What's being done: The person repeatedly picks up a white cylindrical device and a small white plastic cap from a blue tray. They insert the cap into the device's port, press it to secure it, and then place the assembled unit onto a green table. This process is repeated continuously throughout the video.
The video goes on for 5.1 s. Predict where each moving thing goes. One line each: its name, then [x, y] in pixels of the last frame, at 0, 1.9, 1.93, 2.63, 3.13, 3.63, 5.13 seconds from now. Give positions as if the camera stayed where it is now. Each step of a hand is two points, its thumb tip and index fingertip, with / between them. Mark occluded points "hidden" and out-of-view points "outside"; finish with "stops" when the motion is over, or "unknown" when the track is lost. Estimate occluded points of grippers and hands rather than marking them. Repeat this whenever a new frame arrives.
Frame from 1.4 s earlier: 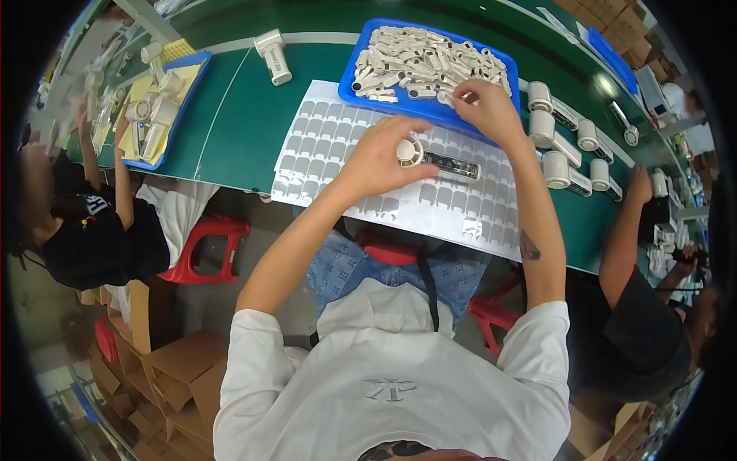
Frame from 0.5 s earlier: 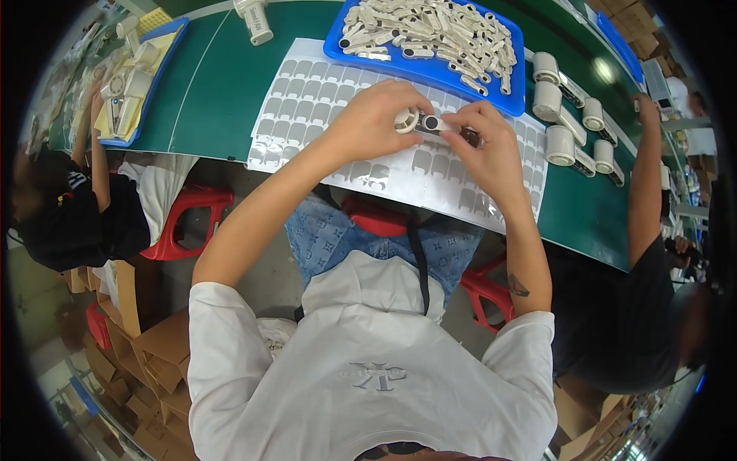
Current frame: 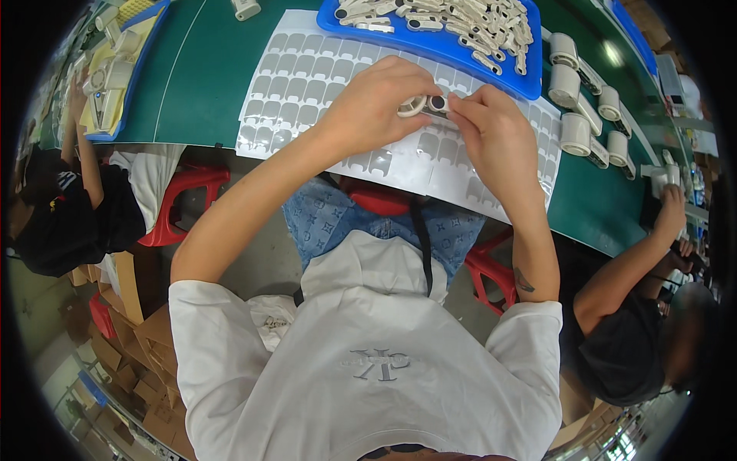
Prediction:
white handheld fan: [433, 112] [353, 97] [351, 97] [417, 113] [435, 138] [427, 135] [427, 131]
small white plastic cap: [443, 105] [333, 55] [328, 55] hidden hidden hidden hidden
gray sticker: hidden hidden hidden hidden [508, 175] [449, 150] [444, 143]
left hand: [424, 121]/[436, 93] [351, 59]/[330, 31] [348, 60]/[333, 38] [454, 133]/[442, 104] [456, 155]/[453, 128] [449, 153]/[445, 126] [449, 148]/[451, 116]
right hand: [453, 116]/[456, 105] [472, 164]/[473, 140] [469, 162]/[471, 139] [441, 154]/[443, 139] [500, 180]/[523, 155] [455, 155]/[479, 91] [449, 148]/[470, 91]

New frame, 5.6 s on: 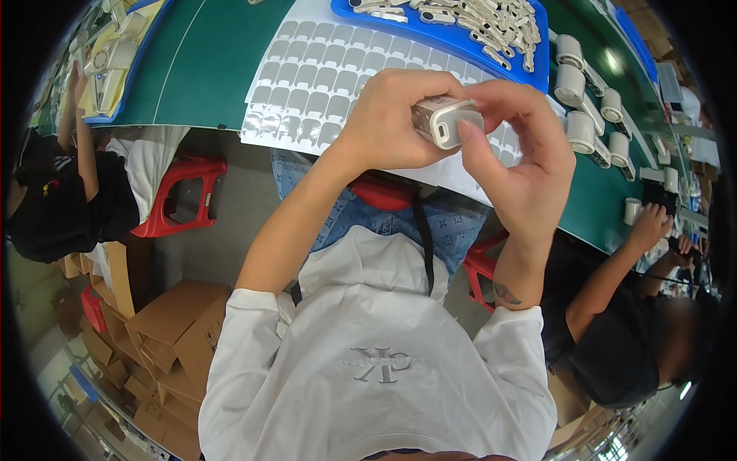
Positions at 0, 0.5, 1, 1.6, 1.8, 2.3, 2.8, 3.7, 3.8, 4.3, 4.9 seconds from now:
white handheld fan: [440, 120] [395, 31] outside outside stops
white handheld fan: [587, 137] [587, 137] [587, 137] [587, 137] [587, 137] [587, 137] [585, 144] [394, 113] [368, 101] [395, 80] [370, 66]
small white plastic cap: hidden hidden hidden hidden hidden hidden hidden hidden hidden [412, 12] [474, 75]
gray sticker: [463, 124] [385, 28] hidden hidden hidden hidden hidden hidden hidden hidden hidden
left hand: [454, 137]/[464, 105] [433, 44]/[422, 35] outside outside outside outside outside [387, 150]/[387, 80] [369, 141]/[362, 78] [384, 121]/[385, 53] [376, 103]/[371, 29]
right hand: [464, 122]/[478, 83] [462, 129]/[456, 112] [444, 154]/[445, 141] [456, 158]/[455, 150] [466, 149]/[463, 144] [471, 142]/[469, 135] [593, 168]/[605, 146] [446, 102]/[442, 95] [433, 54]/[431, 48] [409, 26]/[411, 16] [493, 94]/[436, 61]

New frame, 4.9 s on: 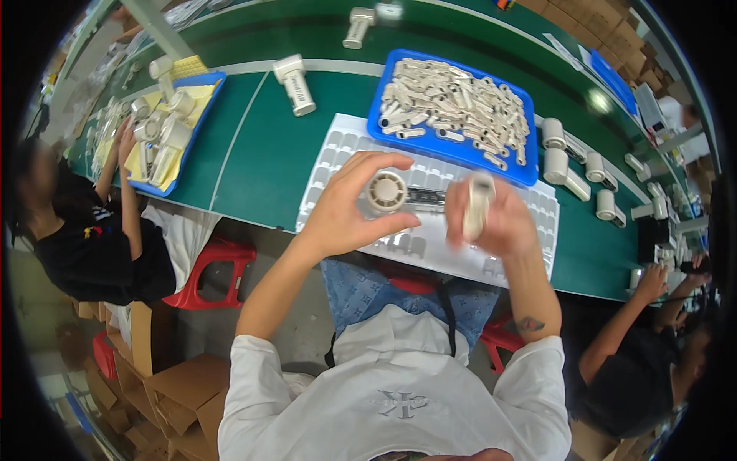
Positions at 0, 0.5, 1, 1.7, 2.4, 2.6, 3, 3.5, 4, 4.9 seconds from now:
white handheld fan: [405, 195] [419, 196] [426, 193] [444, 199] [436, 207] [442, 207] [438, 209] [448, 205] [338, 163] [433, 174]
small white plastic cap: [477, 207] [437, 190] [429, 190] hidden hidden hidden hidden hidden [327, 164] hidden
left hand: [409, 221]/[404, 163] [409, 211]/[413, 182] [416, 205]/[419, 183] [422, 217]/[427, 202] [423, 224]/[423, 200] [428, 223]/[426, 200] [429, 225]/[421, 198] [437, 226]/[428, 189] [346, 162]/[342, 139] [466, 194]/[443, 161]
right hand: [488, 220]/[453, 199] [446, 198]/[443, 182] [440, 199]/[437, 186] [447, 210]/[437, 179] [438, 222]/[432, 190] [437, 218]/[434, 186] [435, 228]/[431, 194] [455, 215]/[452, 185] [457, 221]/[458, 201] [483, 217]/[485, 206]

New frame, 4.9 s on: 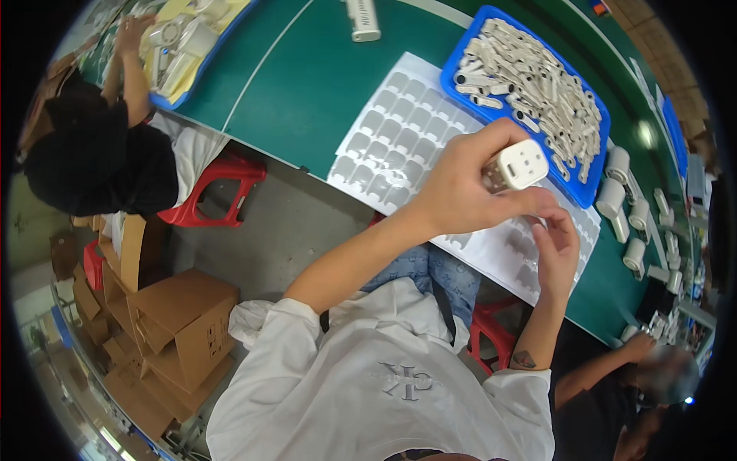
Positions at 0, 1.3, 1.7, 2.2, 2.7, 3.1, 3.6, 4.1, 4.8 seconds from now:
white handheld fan: [511, 168] [506, 207] [507, 208] [507, 208] [508, 209] [508, 208] [510, 209] [508, 195] outside
left hand: [540, 207]/[529, 160] [520, 227]/[523, 195] [520, 226]/[523, 194] [518, 226]/[523, 195] [517, 226]/[524, 197] [521, 225]/[524, 195] [518, 224]/[524, 198] [489, 220]/[527, 139] [434, 136]/[431, 128]
right hand: [533, 225]/[539, 214] [534, 227]/[567, 154] [536, 227]/[567, 154] [532, 228]/[566, 155] [535, 229]/[566, 156] [532, 225]/[566, 156] [531, 219]/[561, 162] [551, 188]/[506, 180] [563, 24]/[561, 15]

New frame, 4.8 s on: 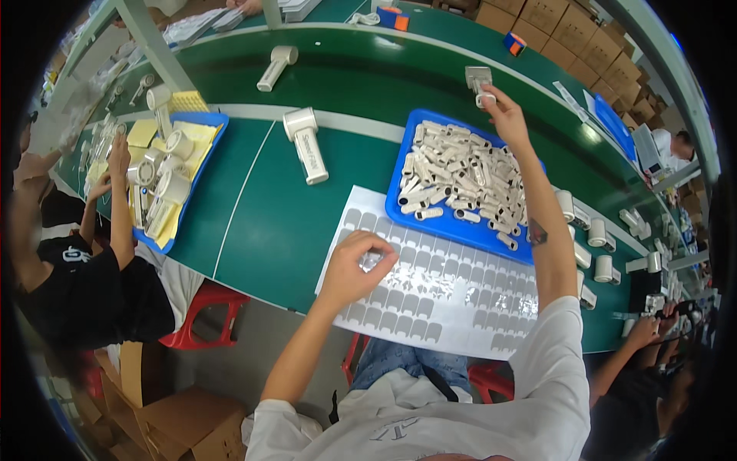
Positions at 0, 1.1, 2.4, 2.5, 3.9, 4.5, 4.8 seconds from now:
white handheld fan: [479, 84] [416, 78] stops
white handheld fan: [585, 293] [583, 291] [459, 330] [459, 330] [443, 291] [454, 318] [456, 312]
small white plastic cap: hidden hidden [506, 455] [504, 448] [451, 282] hidden hidden
left hand: [392, 258]/[388, 251] [396, 255]/[390, 243] [472, 459]/[497, 437] [471, 452]/[495, 428] [434, 296]/[445, 276] [439, 319]/[446, 301] [444, 315]/[446, 298]
right hand: [484, 98]/[481, 89] [583, 303]/[590, 287] [492, 442]/[492, 428] [496, 437]/[490, 418] [459, 290]/[459, 281] [452, 324]/[451, 293] [451, 321]/[449, 291]

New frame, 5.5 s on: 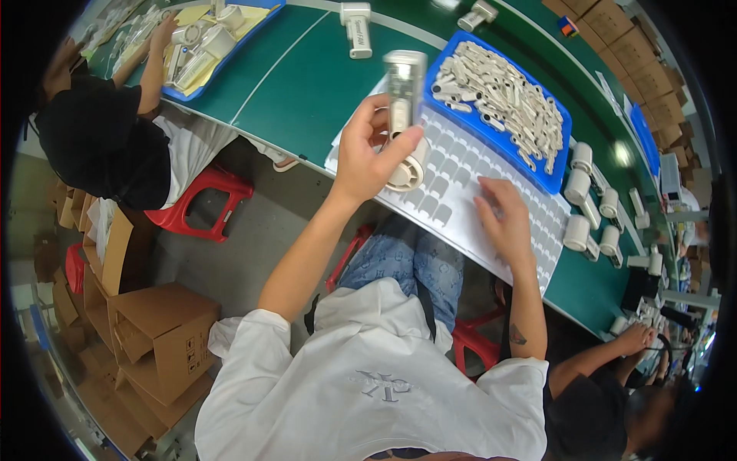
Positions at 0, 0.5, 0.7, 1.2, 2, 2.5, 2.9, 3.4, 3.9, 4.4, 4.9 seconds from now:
white handheld fan: [403, 122] [405, 105] [423, 106] [441, 115] [451, 147] [449, 146] [448, 145] [448, 146] [447, 147] [444, 138] [442, 130]
small white plastic cap: [398, 118] hidden hidden hidden hidden hidden hidden hidden hidden hidden [452, 132]
left hand: [424, 138]/[408, 104] [433, 116]/[418, 99] [456, 120]/[439, 100] [465, 132]/[463, 112] [464, 171]/[464, 144] [465, 171]/[464, 144] [465, 170]/[463, 143] [465, 171]/[462, 143] [464, 168]/[465, 140] [460, 167]/[467, 125] [405, 166]/[417, 122]
right hand: [483, 199]/[486, 180] [475, 190]/[475, 176] [475, 192]/[474, 179] [470, 193]/[472, 173] [472, 150]/[492, 106] [471, 154]/[487, 106] [470, 153]/[485, 104] [468, 151]/[483, 105] [466, 150]/[482, 103] [467, 142]/[454, 124] [506, 109]/[479, 106]

